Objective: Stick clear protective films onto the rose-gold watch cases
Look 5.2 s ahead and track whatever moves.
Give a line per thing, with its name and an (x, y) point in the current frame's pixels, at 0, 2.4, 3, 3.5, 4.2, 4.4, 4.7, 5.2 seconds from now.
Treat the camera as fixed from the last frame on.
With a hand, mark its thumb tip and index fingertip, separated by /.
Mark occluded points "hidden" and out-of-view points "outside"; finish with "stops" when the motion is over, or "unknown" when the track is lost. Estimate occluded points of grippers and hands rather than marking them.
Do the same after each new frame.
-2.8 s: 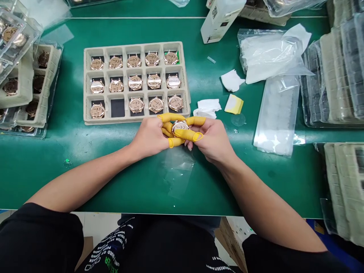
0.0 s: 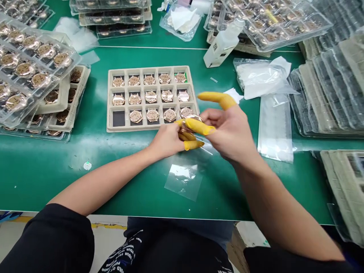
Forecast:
rose-gold watch case: (193, 121) (194, 136) (192, 135) (192, 134) (192, 133) (192, 133) (193, 134) (195, 135)
white wiping cloth: hidden hidden (206, 139) (206, 138) (212, 137) (213, 132) (222, 114) (222, 115)

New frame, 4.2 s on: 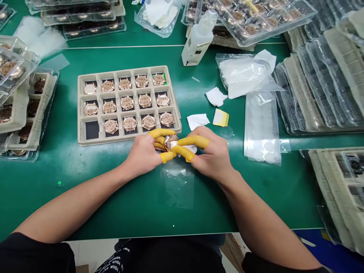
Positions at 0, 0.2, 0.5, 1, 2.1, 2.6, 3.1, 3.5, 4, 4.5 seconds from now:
white wiping cloth: (188, 149) (189, 143) (199, 120) stops
yellow and white pad: (221, 118) (221, 118) (221, 118) (221, 118) (221, 118) (221, 118) (221, 118) (225, 116) (191, 143) (192, 139)
right hand: (175, 140)/(175, 141) (173, 140)/(173, 140) (192, 128)/(196, 117) (193, 141)/(193, 138) (175, 147)/(178, 144) (174, 145)/(176, 143) (186, 137)/(187, 131) (212, 122)/(225, 120) (185, 143)/(195, 147) (186, 141)/(187, 141)

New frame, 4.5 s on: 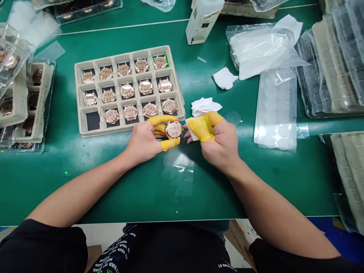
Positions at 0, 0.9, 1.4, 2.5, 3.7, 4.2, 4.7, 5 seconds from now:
rose-gold watch case: (173, 130) (90, 122) stops
rose-gold watch case: (165, 86) (165, 86) (164, 86) (173, 130) stops
white wiping cloth: (205, 106) (205, 106) hidden (203, 107) (182, 140) (186, 140) (205, 100) (205, 100)
yellow and white pad: (196, 127) (203, 122) (207, 119) stops
left hand: (179, 145)/(177, 122) (170, 139)/(174, 126) (179, 141)/(180, 124) (178, 143)/(175, 121) (178, 145)/(177, 123) (178, 145)/(176, 122) (180, 146)/(177, 123) (181, 146)/(176, 123)
right hand: (190, 129)/(191, 129) (97, 111)/(92, 111) (174, 93)/(173, 86) (202, 105)/(203, 101) (176, 128)/(172, 129) (173, 129)/(173, 128) (188, 132)/(183, 124) (189, 134)/(187, 135)

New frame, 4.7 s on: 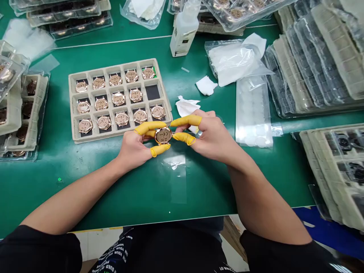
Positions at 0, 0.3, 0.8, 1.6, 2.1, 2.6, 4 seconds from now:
right hand: (176, 135)/(171, 129) (177, 137)/(175, 138) (176, 139)/(177, 142) (185, 123)/(182, 121) (167, 131)/(167, 133) stops

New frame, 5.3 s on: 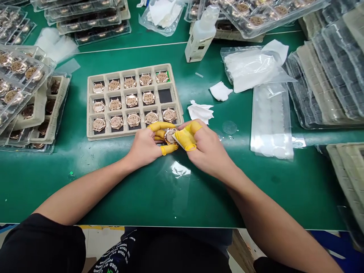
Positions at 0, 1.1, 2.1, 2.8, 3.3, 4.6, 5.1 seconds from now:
rose-gold watch case: (171, 136) (174, 135) hidden (165, 95) stops
rose-gold watch case: (148, 98) (148, 98) (155, 92) (173, 137) (170, 135) (171, 134) (174, 136)
white wiping cloth: (200, 111) (200, 111) (200, 111) (200, 111) (173, 137) (181, 133) (203, 111)
yellow and white pad: (183, 138) (207, 134) stops
right hand: (180, 139)/(184, 141) (189, 128)/(193, 111) (155, 101)/(158, 88) (188, 113)/(192, 105) (180, 133)/(176, 134) (174, 132)/(174, 133) (196, 114)/(206, 100)

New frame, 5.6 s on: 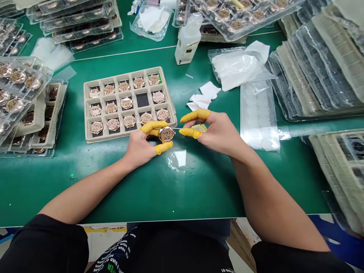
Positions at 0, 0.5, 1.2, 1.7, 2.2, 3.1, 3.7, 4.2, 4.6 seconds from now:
rose-gold watch case: (166, 134) (165, 133) (165, 131) (166, 135) (166, 134) (167, 133) (166, 134) (168, 135) (146, 101)
yellow and white pad: (199, 129) (199, 129) (199, 129) hidden hidden (199, 128) (178, 131) (184, 129) (189, 127)
left hand: (172, 146)/(167, 126) (172, 145)/(166, 125) (171, 145)/(167, 125) (171, 146)/(170, 127) (172, 146)/(169, 127) (171, 146)/(168, 126) (171, 146)/(168, 127) (173, 147)/(170, 127) (173, 143)/(165, 117)
right hand: (180, 131)/(178, 125) (187, 124)/(186, 124) (188, 131)/(192, 132) (166, 134)/(170, 135) (166, 132)/(169, 133) (203, 136)/(206, 129) (171, 135)/(178, 137) (172, 129)/(176, 111) (146, 99)/(148, 96)

